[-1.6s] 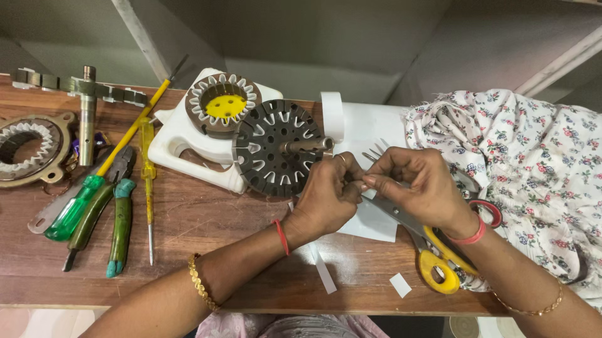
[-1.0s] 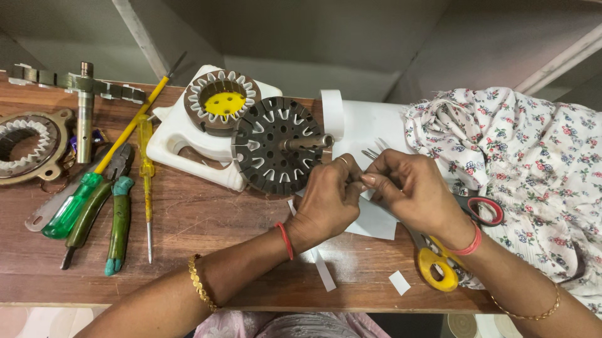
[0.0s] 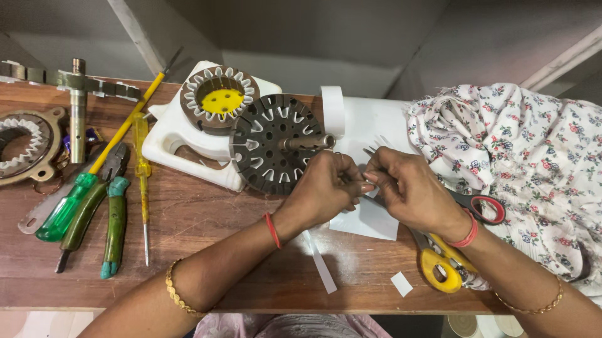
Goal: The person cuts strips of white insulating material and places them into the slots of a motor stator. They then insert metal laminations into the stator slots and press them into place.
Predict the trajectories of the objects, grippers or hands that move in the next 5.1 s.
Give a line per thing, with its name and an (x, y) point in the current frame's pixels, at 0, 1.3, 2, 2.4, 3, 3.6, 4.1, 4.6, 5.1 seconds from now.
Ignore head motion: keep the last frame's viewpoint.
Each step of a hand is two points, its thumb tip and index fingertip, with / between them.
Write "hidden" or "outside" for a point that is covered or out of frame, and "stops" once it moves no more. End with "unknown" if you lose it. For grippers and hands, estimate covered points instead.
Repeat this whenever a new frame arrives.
small white insulation piece: (371, 191) (364, 175) (365, 186) (364, 189) (361, 186) (363, 182) (361, 185) (362, 190) (368, 189)
left hand: (368, 188)/(361, 189) (355, 170)/(362, 170) (363, 174)/(363, 177) (368, 174)/(363, 178) (362, 169)/(355, 178) (363, 169)/(358, 174) (357, 174)/(357, 177) (362, 171)/(356, 183) (361, 173)/(355, 175)
right hand: (376, 176)/(378, 177) (378, 175)/(372, 171) (373, 183)/(370, 183) (367, 181)/(371, 187) (358, 179)/(376, 181) (363, 176)/(371, 173) (368, 181)/(366, 182) (367, 187)/(374, 192) (372, 189)/(381, 191)

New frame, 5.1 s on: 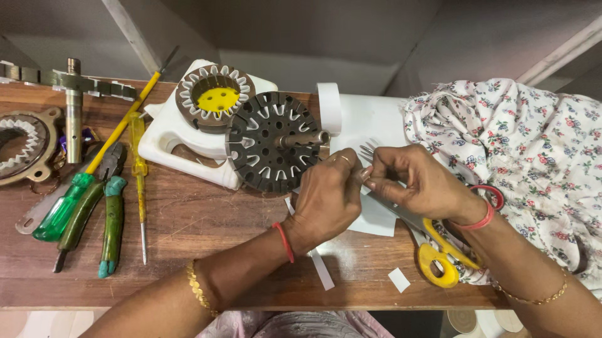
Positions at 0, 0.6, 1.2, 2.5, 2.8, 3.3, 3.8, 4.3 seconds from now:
red and black scissors: (483, 195) (483, 195) (483, 195) (461, 193) (511, 197) (491, 185) (495, 186) (489, 182)
left hand: (358, 172)/(352, 174) (360, 170)/(353, 174) (349, 168)/(357, 164) (377, 212)/(354, 186) (376, 211)/(353, 185) (376, 214)/(353, 186) (374, 211)/(359, 177) (375, 210)/(359, 175)
right hand: (369, 188)/(378, 190) (366, 186)/(379, 187) (401, 159)/(408, 146) (391, 169)/(393, 147) (436, 159)/(446, 143) (383, 153)/(395, 150) (398, 156)/(393, 145) (389, 153)/(397, 157)

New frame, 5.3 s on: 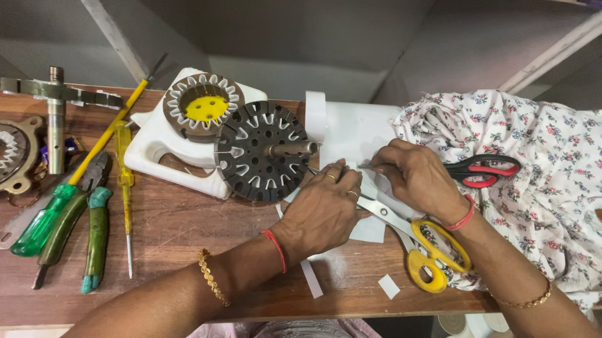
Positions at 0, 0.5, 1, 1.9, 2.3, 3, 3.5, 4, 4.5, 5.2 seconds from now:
red and black scissors: (464, 170) (459, 174) (454, 184) (458, 172) (458, 172) (455, 177) (456, 183) (455, 186) (461, 177) (457, 183)
left hand: (369, 215)/(346, 192) (370, 218)/(345, 201) (375, 224)/(340, 199) (376, 223)/(357, 179) (376, 225)/(349, 194) (380, 232)/(343, 198) (381, 229)/(348, 189) (378, 232)/(351, 187) (370, 202)/(353, 135) (381, 211)/(362, 132)
right hand: (383, 170)/(377, 164) (386, 176)/(376, 169) (383, 177)/(377, 170) (376, 172)/(377, 164) (376, 171)/(378, 167) (383, 170)/(376, 164) (378, 165)/(375, 160) (371, 158)/(380, 157) (387, 171)/(375, 163) (387, 173)/(380, 168)

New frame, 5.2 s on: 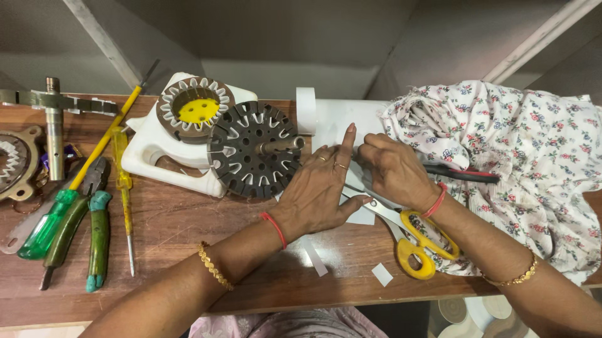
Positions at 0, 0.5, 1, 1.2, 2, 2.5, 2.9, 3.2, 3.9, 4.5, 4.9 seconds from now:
red and black scissors: (442, 171) (444, 171) (442, 165) (469, 161) (456, 167) (469, 159) (458, 161) (450, 163) (443, 158) stops
left hand: (369, 201)/(347, 125) (372, 203)/(341, 128) (366, 205)/(340, 130) (352, 185)/(342, 114) (339, 184)/(340, 117) (334, 179)/(338, 125) (329, 179)/(343, 121) (328, 174)/(332, 117) (330, 171)/(337, 122) (330, 176)/(336, 130) (329, 176)/(333, 135)
right hand: (375, 165)/(368, 160) (376, 167)/(366, 162) (363, 180)/(360, 173) (379, 169)/(374, 161) (350, 166)/(352, 148) (365, 169)/(368, 152) (381, 162)/(371, 154) (376, 162)/(367, 152) (378, 161)/(362, 151) (374, 163)/(360, 152) (378, 166)/(365, 159)

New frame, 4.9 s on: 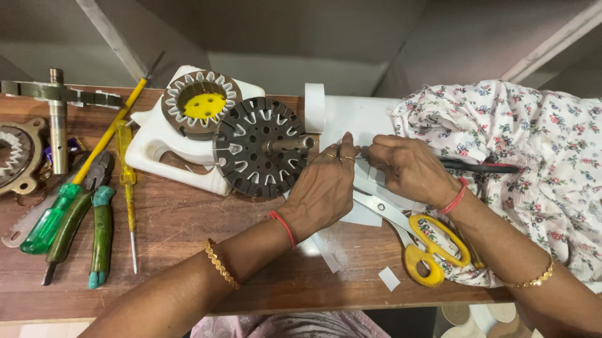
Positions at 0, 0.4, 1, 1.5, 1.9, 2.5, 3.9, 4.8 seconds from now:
small white insulation piece: hidden hidden hidden (359, 160) (355, 166) (359, 167) (358, 175) (357, 181)
red and black scissors: (457, 165) (484, 176) (486, 185) stops
left hand: (338, 177)/(343, 135) (334, 180)/(355, 130) (338, 172)/(349, 120) (347, 164)/(349, 161) (347, 162)/(352, 162) (358, 173)/(357, 175) (356, 180)/(354, 182) (354, 185)/(347, 189)
right hand: (388, 168)/(375, 161) (378, 176)/(376, 169) (360, 164)/(366, 151) (364, 165)/(364, 159) (362, 164)/(362, 164) (364, 169)/(363, 168) (360, 177)/(360, 176) (365, 183)/(360, 181)

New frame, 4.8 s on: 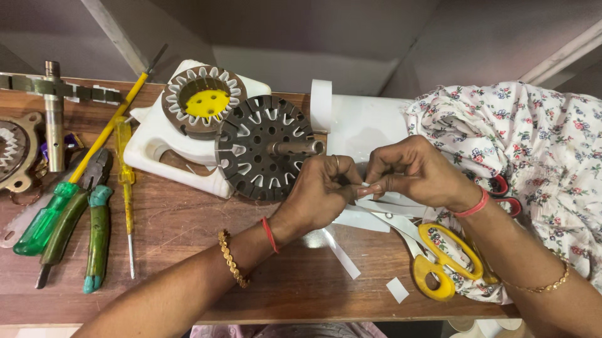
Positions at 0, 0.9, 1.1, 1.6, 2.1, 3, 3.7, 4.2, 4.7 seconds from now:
small white insulation piece: (365, 186) (368, 184) (368, 183) (367, 185) (365, 184) (369, 164) (371, 167) (369, 170) (369, 174)
left hand: (362, 190)/(355, 194) (362, 187)/(362, 186) (364, 185)/(360, 184) (365, 189)/(359, 187) (366, 186)/(358, 185) (360, 170)/(358, 171) (363, 175)/(361, 176) (364, 182)/(361, 181) (365, 184)/(360, 182)
right hand: (374, 188)/(369, 186) (372, 187)/(371, 184) (374, 188)/(372, 186) (371, 189)/(371, 189) (374, 187)/(373, 186) (371, 174)/(373, 174) (373, 173)/(375, 175) (372, 178)/(374, 179) (371, 179)/(374, 182)

